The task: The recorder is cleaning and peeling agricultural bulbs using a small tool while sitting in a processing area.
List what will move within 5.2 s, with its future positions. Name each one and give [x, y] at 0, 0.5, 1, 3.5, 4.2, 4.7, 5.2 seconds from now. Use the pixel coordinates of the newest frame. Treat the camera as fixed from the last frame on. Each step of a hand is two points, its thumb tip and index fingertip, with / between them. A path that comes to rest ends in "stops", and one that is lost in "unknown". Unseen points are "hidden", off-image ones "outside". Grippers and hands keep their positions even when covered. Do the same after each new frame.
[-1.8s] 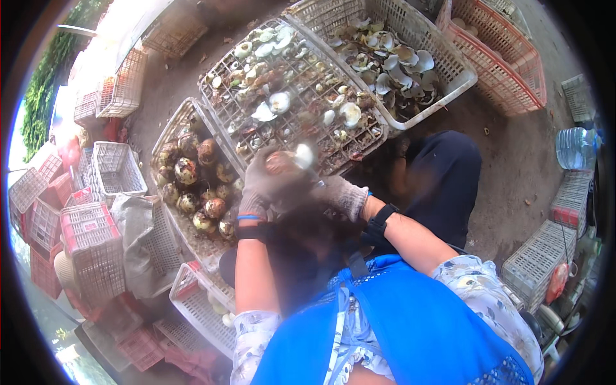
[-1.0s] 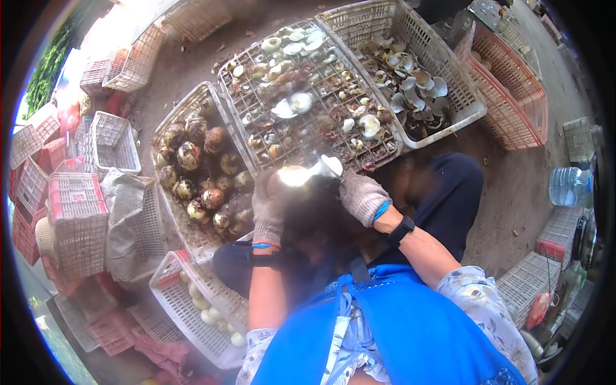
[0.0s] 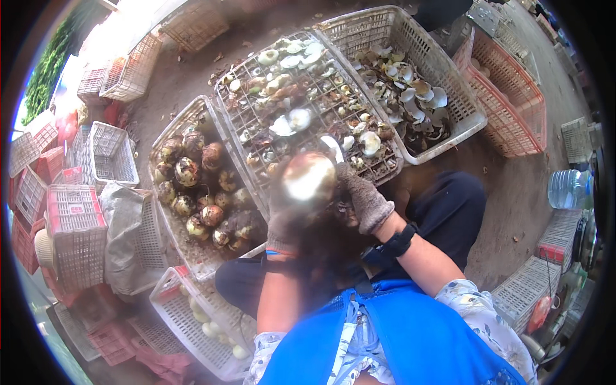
small curved knife: [335, 152] [344, 204] [341, 208] [356, 211] [313, 188] [343, 152] [330, 174]
large reddish bulb: [308, 177] [307, 197] [315, 198] [289, 175] [286, 173] [290, 181] [296, 194]
left hand: [316, 201]/[290, 164] [323, 209]/[295, 178] [336, 214]/[303, 181] [309, 183]/[286, 165] [285, 188]/[280, 163] [304, 191]/[285, 170] [308, 219]/[282, 183]
right hand: [332, 179]/[327, 177] [344, 213]/[343, 200] [345, 214]/[348, 208] [364, 229]/[370, 224] [335, 206]/[337, 185] [347, 177]/[349, 177] [331, 182]/[327, 170]

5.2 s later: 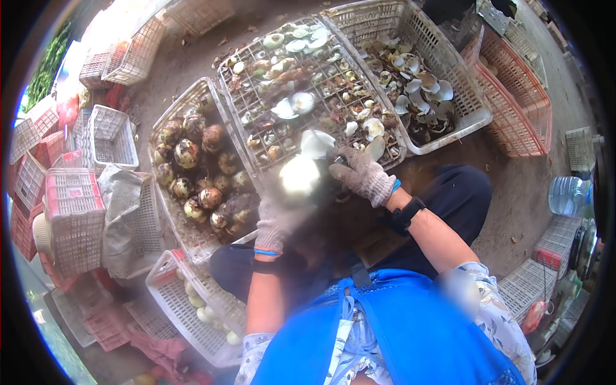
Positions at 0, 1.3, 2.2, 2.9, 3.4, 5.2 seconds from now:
small curved knife: [335, 159] hidden [347, 149] [323, 148] hidden [334, 154]
large reddish bulb: [299, 177] [308, 157] [287, 168] [310, 162] [309, 165] [162, 292]
left hand: [310, 203]/[286, 165] [332, 178]/[294, 150] [302, 177]/[273, 160] [322, 175]/[297, 152] [322, 177]/[300, 155] [167, 296]/[159, 299]
right hand: [335, 167]/[332, 154] [348, 158]/[348, 143] [371, 161]/[367, 151] [345, 161]/[341, 145] [341, 175]/[345, 171] [341, 170]/[345, 159]

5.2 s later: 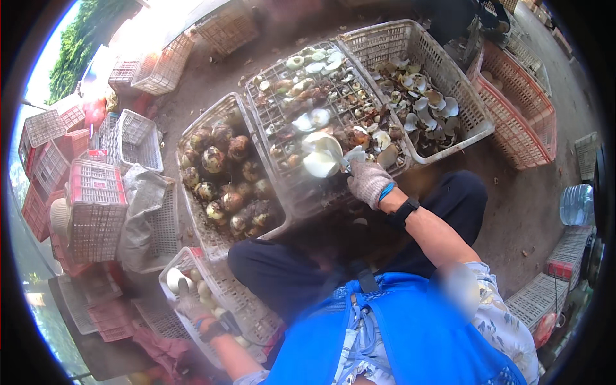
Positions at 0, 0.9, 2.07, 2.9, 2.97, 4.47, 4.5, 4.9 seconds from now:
small curved knife: [346, 164] hidden hidden [374, 112] [347, 134] [392, 90] [396, 90] [307, 152]
split bulb half: [321, 162] [326, 161] [310, 144] [188, 249] [191, 275] hidden hidden hidden
brown-green bulb: hidden hidden hidden hidden hidden [178, 174] [175, 180] [257, 173]
left hand: [181, 284]/[173, 287] [337, 170]/[323, 154] [318, 155]/[313, 148] [192, 245]/[189, 241] [191, 272]/[187, 270] [157, 181]/[170, 168] [153, 187]/[168, 172] [269, 187]/[239, 159]
right hand: [352, 178]/[356, 169] [364, 183]/[366, 179] [359, 180]/[359, 176] [391, 132]/[394, 128] [368, 147]/[370, 141] [385, 109]/[391, 101] [394, 108]/[399, 95] [309, 184]/[304, 174]

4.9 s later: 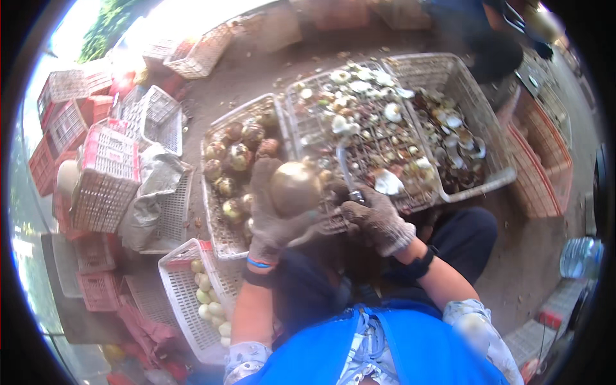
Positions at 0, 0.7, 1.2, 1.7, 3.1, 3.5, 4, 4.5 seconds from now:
small curved knife: [346, 173] [365, 209] [364, 220] [360, 218] [356, 174] [360, 172] [373, 199] [356, 179]
brown-green bulb: [295, 187] [333, 202] [335, 200] [336, 201] [341, 201] [348, 205] [341, 189] [345, 187]
left hand: [305, 204]/[276, 168] [350, 218]/[329, 183] [341, 213]/[321, 184] [345, 214]/[325, 184] [348, 221]/[341, 187] [353, 222]/[349, 189] [348, 199]/[342, 176] [354, 193]/[334, 174]
right hand: [343, 207]/[338, 194] [365, 224]/[368, 221] [367, 231]/[368, 222] [364, 229]/[367, 221] [354, 199]/[355, 187] [364, 198]/[364, 195] [379, 222]/[385, 212] [376, 196]/[381, 188]

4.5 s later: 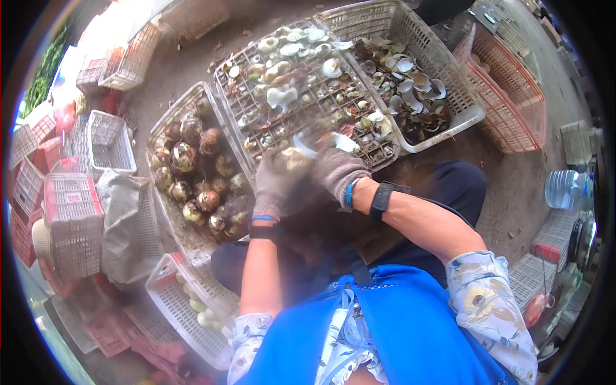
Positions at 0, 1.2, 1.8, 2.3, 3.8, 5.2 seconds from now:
small curved knife: [305, 148] [369, 113] [292, 155] [313, 119] [320, 182] [348, 124]
brown-green bulb: [294, 161] [263, 166] [297, 184] [296, 192] [290, 178] [301, 166]
left hand: [305, 165]/[280, 149] [241, 185]/[253, 168] [312, 189]/[294, 161] [309, 203]/[287, 180] [298, 186]/[275, 169] [309, 187]/[282, 159]
right hand: [332, 161]/[335, 152] [379, 130]/[384, 116] [306, 177]/[304, 167] [323, 145]/[331, 141] [327, 205]/[328, 189] [346, 141]/[352, 127]

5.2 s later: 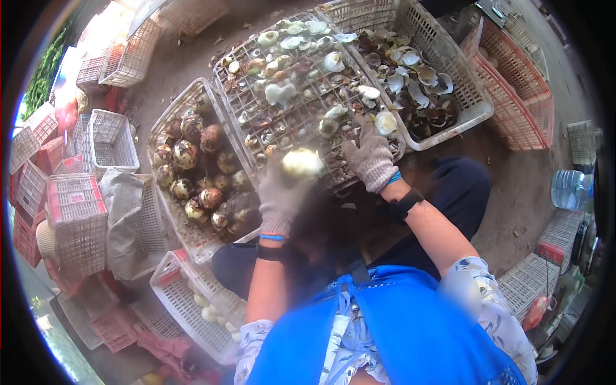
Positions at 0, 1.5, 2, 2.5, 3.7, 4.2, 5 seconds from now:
small curved knife: [351, 120] [351, 192] [330, 172] [343, 164] hidden [334, 141] hidden
brown-green bulb: [302, 165] [309, 157] [301, 152] [308, 159] [306, 172] [300, 158] [298, 170]
left hand: [310, 186]/[283, 157] [325, 177]/[301, 149] [313, 165]/[292, 139] [318, 174]/[290, 145] [317, 181]/[287, 160] [324, 166]/[290, 153] [313, 177]/[286, 158]
right hand: [348, 139]/[355, 123] [359, 218]/[363, 210] [355, 194]/[356, 180] [346, 184]/[348, 179] [336, 165]/[338, 156] [359, 159]/[359, 144] [348, 183]/[347, 170]

